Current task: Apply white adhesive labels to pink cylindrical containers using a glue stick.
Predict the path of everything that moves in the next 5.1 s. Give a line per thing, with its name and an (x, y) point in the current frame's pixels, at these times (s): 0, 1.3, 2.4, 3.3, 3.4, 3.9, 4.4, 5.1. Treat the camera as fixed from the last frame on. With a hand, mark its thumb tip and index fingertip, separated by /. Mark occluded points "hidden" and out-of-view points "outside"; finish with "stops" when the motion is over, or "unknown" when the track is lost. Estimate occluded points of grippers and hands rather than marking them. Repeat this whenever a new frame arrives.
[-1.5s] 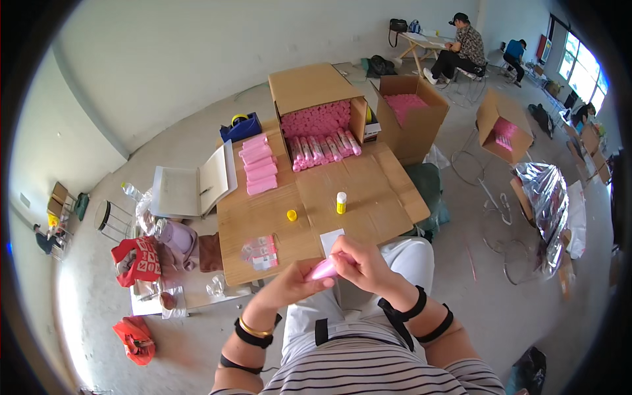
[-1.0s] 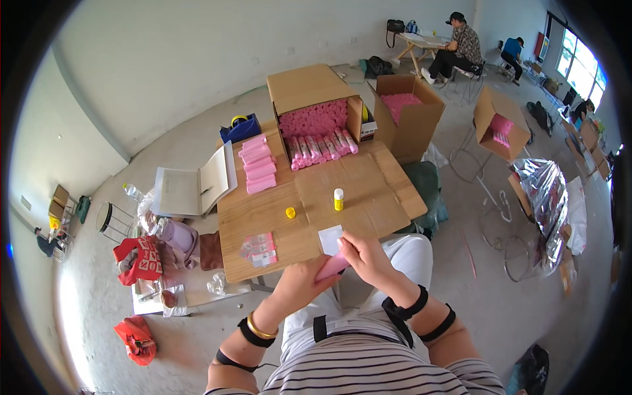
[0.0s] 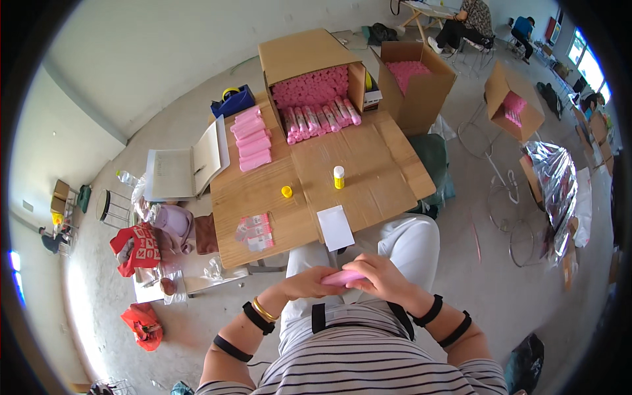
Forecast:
pink cylindrical roll: (343, 278) (383, 228) (337, 242) (337, 260) (338, 261) (341, 265) (339, 269) (337, 278)
white-backed printed label: (335, 227) (333, 220) (341, 241) (334, 259) (334, 261) (340, 270) (338, 276) (334, 286)
left hand: (344, 291)/(346, 285) (326, 227)/(324, 223) (334, 252)/(337, 241) (323, 264)/(321, 254) (323, 262)/(322, 255) (324, 262)/(328, 257) (322, 267)/(327, 264) (332, 289)/(334, 280)
right hand: (351, 281)/(349, 269) (396, 236)/(392, 230) (366, 243)/(350, 237) (359, 265)/(357, 251) (360, 264)/(357, 250) (358, 259)/(349, 251) (358, 267)/(346, 257) (368, 275)/(356, 274)

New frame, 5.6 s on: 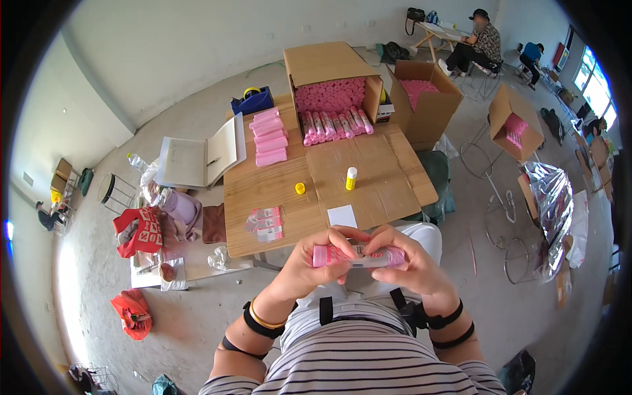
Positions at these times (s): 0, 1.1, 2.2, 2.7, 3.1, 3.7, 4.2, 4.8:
pink cylindrical roll: (358, 257) (351, 241) (313, 203) (333, 213) (337, 231) (339, 240) (335, 229) (328, 221)
white-backed printed label: (357, 257) (349, 239) (313, 203) (333, 214) (337, 231) (338, 240) (335, 229) (328, 221)
yellow and white glue stick: (352, 179) (352, 179) (355, 182) (365, 203) (379, 213) (379, 230) (394, 242) (378, 178)
left hand: (351, 267)/(353, 255) (338, 244)/(322, 231) (301, 196)/(324, 200) (322, 205)/(339, 202) (326, 223)/(347, 219) (325, 230)/(348, 224) (320, 222)/(341, 216) (314, 211)/(339, 214)
right hand: (377, 267)/(370, 254) (359, 255)/(372, 239) (346, 192)/(352, 186) (345, 209)/(345, 188) (360, 212)/(364, 192) (351, 239)/(359, 210) (361, 251)/(365, 225) (364, 187)/(370, 182)

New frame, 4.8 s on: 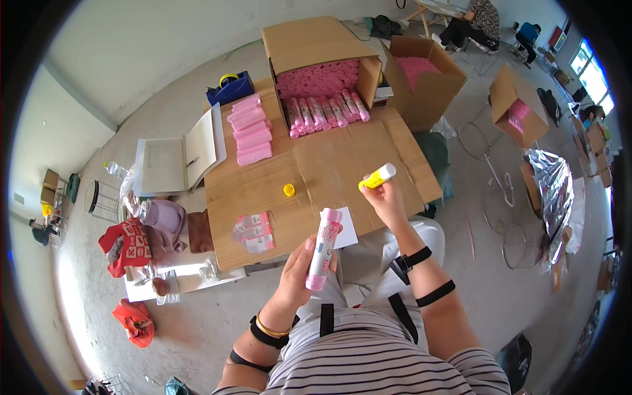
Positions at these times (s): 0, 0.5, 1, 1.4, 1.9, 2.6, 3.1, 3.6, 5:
pink cylindrical roll: (324, 249) (322, 162) (326, 107) stops
pink cylindrical roll: (255, 157) (255, 157) (255, 157) (255, 157) (256, 152) (271, 172) (352, 248) (364, 276) (364, 211)
white-backed printed label: (324, 249) (322, 161) (326, 107) stops
white-backed printed label: (345, 227) (345, 227) (345, 227) (345, 227) (345, 227) (345, 227) (345, 227) (345, 227) (336, 217)
yellow and white glue stick: (377, 178) (363, 185) (366, 191) (351, 189) (351, 192) (350, 184) stops
left hand: (306, 239)/(336, 235) (327, 165)/(327, 164) (327, 154)/(329, 153) (255, 161)/(253, 152) (264, 163)/(261, 149) (278, 184)/(284, 178) (350, 260)/(346, 255) (354, 274)/(352, 284) (324, 223)/(326, 220)
right hand: (362, 189)/(368, 183) (352, 195)/(358, 192) (355, 201)/(359, 194) (349, 197)/(354, 189) (348, 199)/(353, 185) (366, 208)/(368, 197) (353, 244)/(360, 240) (373, 279)/(373, 267) (372, 211)/(370, 214)

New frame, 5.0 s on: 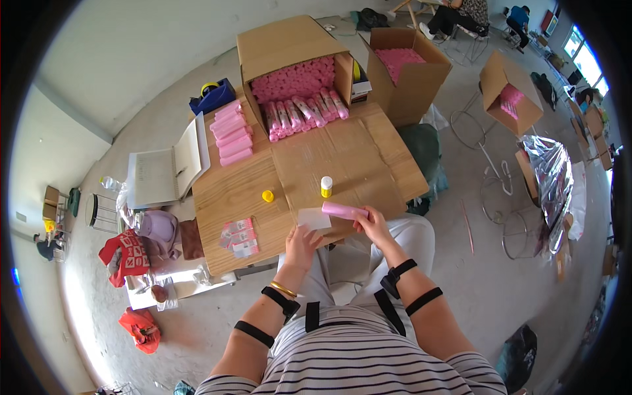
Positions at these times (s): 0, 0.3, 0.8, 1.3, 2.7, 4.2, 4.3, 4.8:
pink cylindrical roll: (345, 211) (328, 215) (323, 240) (330, 267) (333, 280) (337, 292) (338, 294) (337, 308)
white-backed printed label: (314, 219) (315, 230) (318, 240) (322, 248) (329, 267) (333, 290) (334, 292) (334, 304)
left hand: (306, 225)/(308, 222) (304, 234)/(309, 228) (295, 243)/(311, 229) (310, 262)/(312, 241) (333, 266)/(328, 251) (318, 284)/(315, 273) (317, 283)/(318, 271) (319, 293)/(324, 286)
right hand: (354, 210)/(354, 213) (342, 216)/(341, 215) (338, 242)/(342, 226) (343, 261)/(347, 242) (350, 270)/(348, 250) (352, 271)/(344, 264) (353, 272)/(344, 265) (358, 281)/(346, 283)

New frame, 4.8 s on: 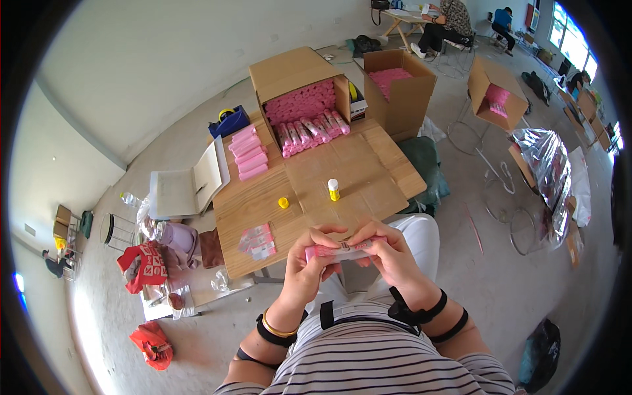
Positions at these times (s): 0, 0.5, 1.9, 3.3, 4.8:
pink cylindrical roll: (345, 250) (347, 257) (342, 256) (297, 225) (316, 244)
white-backed printed label: (343, 253) (348, 259) (338, 256) (297, 225) (316, 245)
yellow and white glue stick: (334, 190) (334, 190) (334, 190) (333, 188) (346, 242)
left hand: (330, 256)/(334, 247) (337, 261)/(346, 257) (326, 263)/(326, 247) (282, 215)/(309, 211) (295, 230)/(318, 216)
right hand: (363, 245)/(353, 245) (375, 252)/(363, 254) (360, 254)/(349, 244) (324, 198)/(325, 196) (325, 257)/(330, 231)

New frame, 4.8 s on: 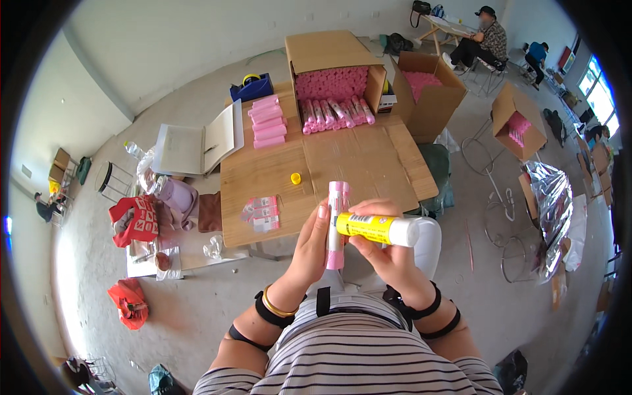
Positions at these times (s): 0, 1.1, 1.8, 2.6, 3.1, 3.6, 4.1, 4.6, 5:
pink cylindrical roll: (337, 225) (334, 232) (159, 209) (286, 198) (316, 202) (470, 172) (386, 180) (365, 110) (364, 109)
white-backed printed label: (336, 226) (334, 231) (162, 210) (286, 198) (316, 202) (469, 172) (386, 178) (363, 108) (364, 108)
yellow and white glue stick: (375, 228) (379, 183) (357, 179) (345, 174) (343, 169) stops
left hand: (319, 207)/(342, 197) (322, 211)/(342, 201) (158, 212)/(162, 182) (284, 191)/(288, 184) (316, 197)/(315, 186) (308, 189)/(316, 189) (277, 180)/(282, 183) (251, 183)/(251, 182) (284, 227)/(268, 215)
right hand: (349, 240)/(360, 213) (358, 190)/(365, 170) (348, 184)/(354, 179) (340, 182)/(348, 175) (344, 202)/(343, 193) (424, 157)/(435, 146) (382, 177)/(386, 176) (365, 110)/(368, 101) (376, 171)/(374, 167)

